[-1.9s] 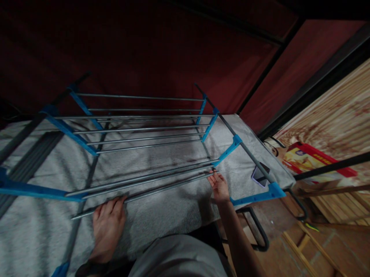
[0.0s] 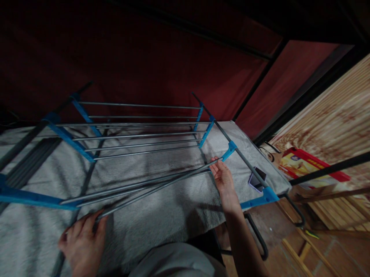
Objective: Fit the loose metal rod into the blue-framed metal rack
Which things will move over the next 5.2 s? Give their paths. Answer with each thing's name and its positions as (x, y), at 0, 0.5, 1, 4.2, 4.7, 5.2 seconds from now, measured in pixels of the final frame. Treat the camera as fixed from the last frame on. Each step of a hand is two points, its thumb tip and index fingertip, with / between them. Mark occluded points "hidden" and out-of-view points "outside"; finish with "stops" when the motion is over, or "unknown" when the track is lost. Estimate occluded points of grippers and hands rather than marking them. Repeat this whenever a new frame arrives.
gray metal rod: (156, 190) (156, 189) (156, 189) (153, 185) (147, 182) (150, 182)
left hand: (101, 217)/(101, 212) (102, 215)/(103, 209) (99, 216)/(99, 209) (85, 197)/(99, 180) (73, 208)/(70, 198) (40, 197)/(44, 200)

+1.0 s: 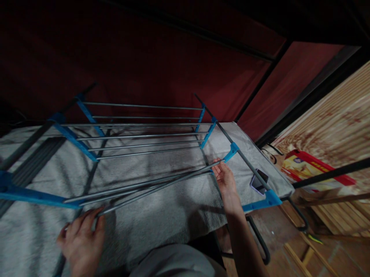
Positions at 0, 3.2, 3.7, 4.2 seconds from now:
gray metal rod: (157, 189) (155, 186) (149, 183) (153, 183)
left hand: (101, 215)/(101, 209) (88, 197)/(102, 180) (76, 208)/(73, 197) (44, 196)/(48, 199)

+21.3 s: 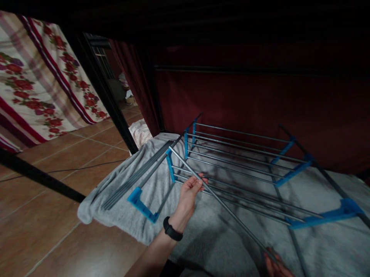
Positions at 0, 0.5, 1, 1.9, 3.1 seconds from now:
gray metal rod: (220, 201) (215, 200) (208, 190) (233, 183) (229, 211)
left hand: (205, 179)/(204, 177) (200, 176)/(196, 175) (207, 179)/(207, 178) (222, 195)/(217, 194) (217, 210)/(215, 208)

